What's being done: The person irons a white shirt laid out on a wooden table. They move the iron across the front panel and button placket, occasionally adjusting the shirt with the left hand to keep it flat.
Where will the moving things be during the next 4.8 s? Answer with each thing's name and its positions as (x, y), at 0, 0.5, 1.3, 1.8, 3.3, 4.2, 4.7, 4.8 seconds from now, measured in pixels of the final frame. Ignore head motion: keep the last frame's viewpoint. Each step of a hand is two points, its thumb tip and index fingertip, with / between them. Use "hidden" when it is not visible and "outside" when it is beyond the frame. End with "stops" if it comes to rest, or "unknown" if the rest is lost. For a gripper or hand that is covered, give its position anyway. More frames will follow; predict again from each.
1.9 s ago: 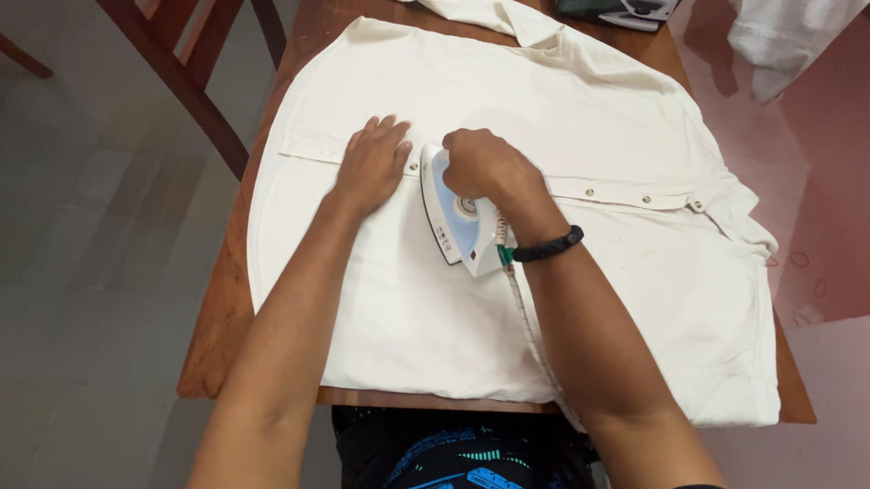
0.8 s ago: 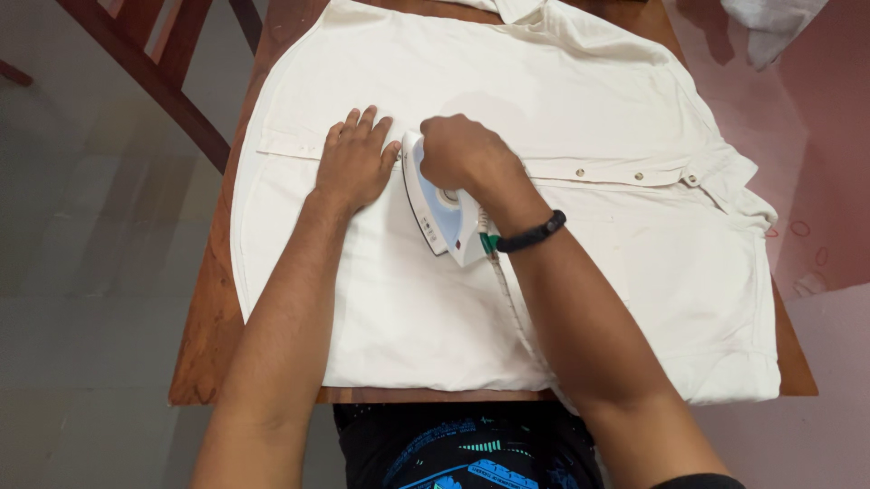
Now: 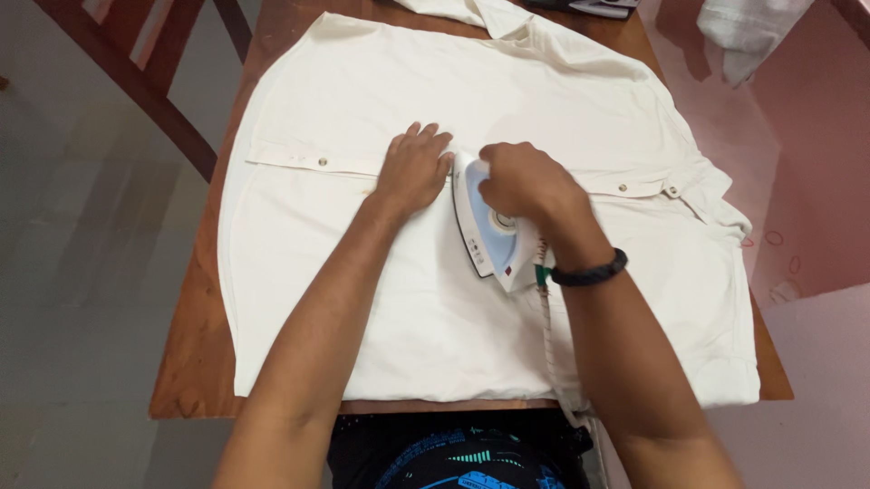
white and blue electric iron: (492, 224) (490, 215) (510, 255) (607, 235) (681, 287) (705, 230) (697, 231) (701, 245)
left hand: (450, 156)/(448, 137) (450, 159)/(448, 136) (451, 160)/(448, 135) (489, 154)/(497, 124) (513, 180)/(509, 150) (567, 199)/(566, 170) stops
right hand: (495, 186)/(486, 156) (500, 178)/(489, 161) (505, 220)/(499, 189) (560, 205)/(561, 171) (606, 255)/(599, 234) (641, 197)/(625, 177) (636, 201)/(623, 186) (638, 214)/(625, 192)

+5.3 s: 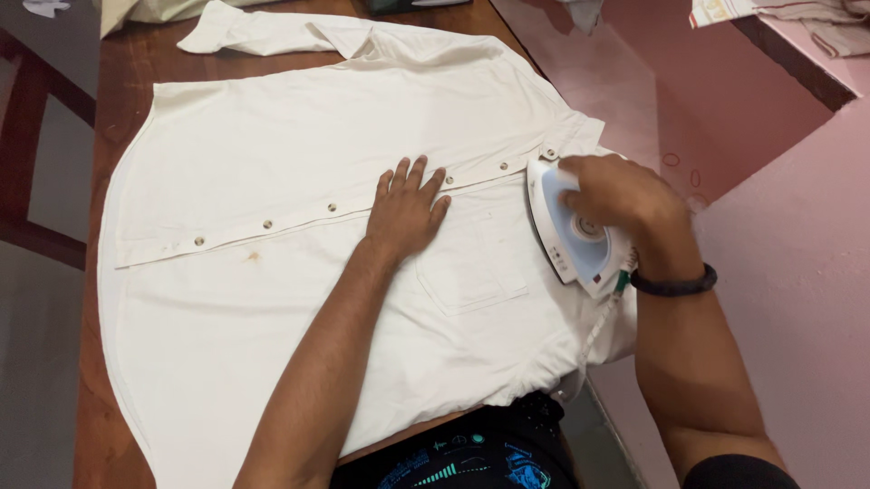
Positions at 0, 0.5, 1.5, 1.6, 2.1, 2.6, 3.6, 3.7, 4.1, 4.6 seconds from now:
white and blue electric iron: (576, 228) (550, 208) (344, 145) (346, 153) (345, 196) (345, 196) (296, 201) (318, 191) (392, 168) (489, 179)
white button-up shirt: (371, 221) (371, 221) (374, 241) (373, 242) (374, 252) (388, 285) stops
right hand: (571, 202)/(563, 172) (554, 179)/(544, 162) (401, 143)/(383, 108) (396, 150)/(384, 114) (512, 183)/(518, 150) (540, 224)/(542, 189) (331, 179)/(334, 164) (350, 165)/(353, 151) (424, 145)/(414, 118) (494, 164)/(524, 145)

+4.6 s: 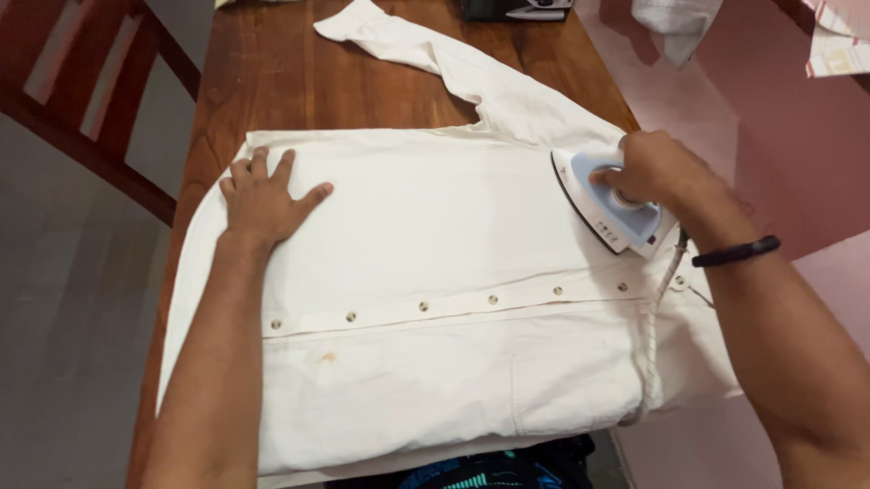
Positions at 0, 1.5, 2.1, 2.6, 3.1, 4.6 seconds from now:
white and blue electric iron: (612, 200) (378, 208) (392, 223) (393, 226) (438, 194) (462, 262)
left hand: (329, 190)/(288, 158) (307, 186)/(305, 167) (312, 189)/(303, 167) (314, 192)/(303, 168) (319, 196)/(301, 167) (416, 197)/(401, 164)
right hand: (593, 183)/(627, 169) (372, 189)/(398, 162) (396, 207)/(412, 163) (405, 201)/(437, 168) (440, 170)/(473, 141) (465, 270)/(501, 232)

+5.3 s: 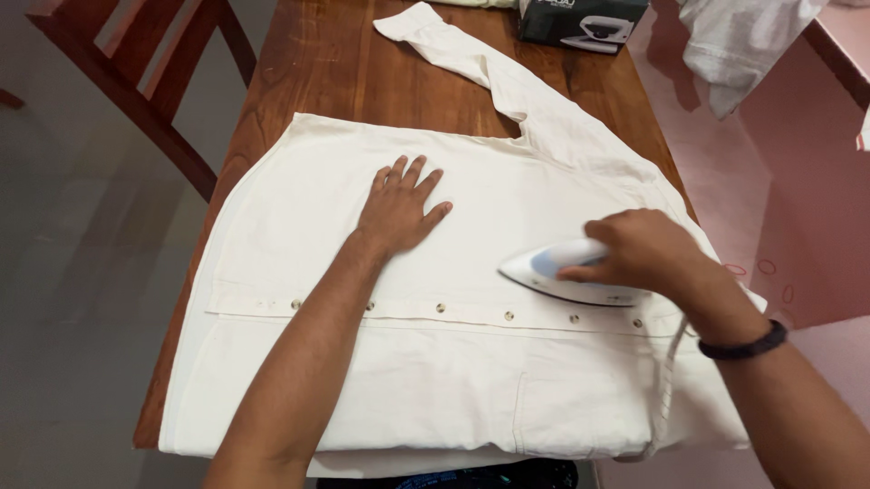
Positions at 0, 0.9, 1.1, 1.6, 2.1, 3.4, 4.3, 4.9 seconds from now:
white and blue electric iron: (578, 273) (623, 255) (621, 247) (611, 219) (618, 207) (423, 180) (532, 177) (425, 207)
left hand: (447, 205)/(436, 171) (445, 206)/(434, 172) (443, 207)/(433, 173) (441, 206)/(429, 173) (359, 173)/(334, 144) (318, 168)/(319, 150) (320, 169)/(319, 148) (309, 161)/(306, 135)
right hand: (562, 277)/(601, 255) (603, 245)/(651, 237) (598, 235)/(642, 221) (591, 211)/(632, 197) (593, 197)/(637, 181) (404, 180)/(434, 154) (515, 173)/(539, 151) (410, 210)/(425, 179)

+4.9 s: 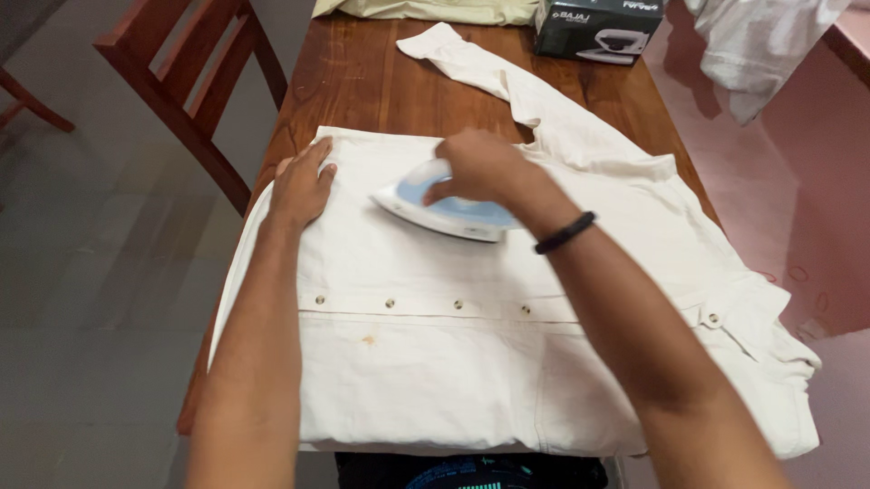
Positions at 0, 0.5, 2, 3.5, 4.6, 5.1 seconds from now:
white and blue electric iron: (446, 205) (377, 252) (530, 271) (646, 249) (604, 219) (604, 219)
white button-up shirt: (492, 291) (492, 291) (492, 291) (493, 305) (491, 288) (486, 265)
left hand: (334, 164)/(331, 140) (330, 162)/(335, 147) (413, 221)/(395, 186) (397, 247)/(388, 210) (351, 256)/(333, 214) (354, 221)/(333, 186)
right hand: (432, 207)/(446, 178) (379, 265)/(392, 229) (503, 286)/(524, 253) (616, 241)/(626, 221) (655, 255)/(653, 220) (640, 217)/(642, 185)

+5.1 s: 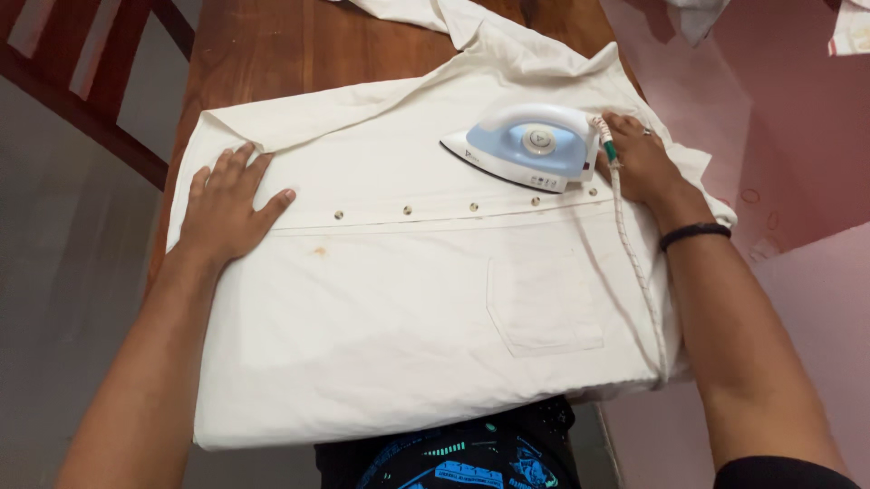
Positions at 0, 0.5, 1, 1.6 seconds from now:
white and blue electric iron: (525, 147) (525, 147) (525, 147) (497, 5)
white button-up shirt: (440, 224) (433, 201) (434, 178) (437, 168)
left hand: (290, 194)/(262, 156) (288, 157)/(263, 120) (261, 45)/(257, 41) (241, 18)/(236, 17)
right hand: (595, 157)/(597, 121) (580, 120)/(595, 117) (576, 31)/(566, 45) (506, 78)/(510, 54)

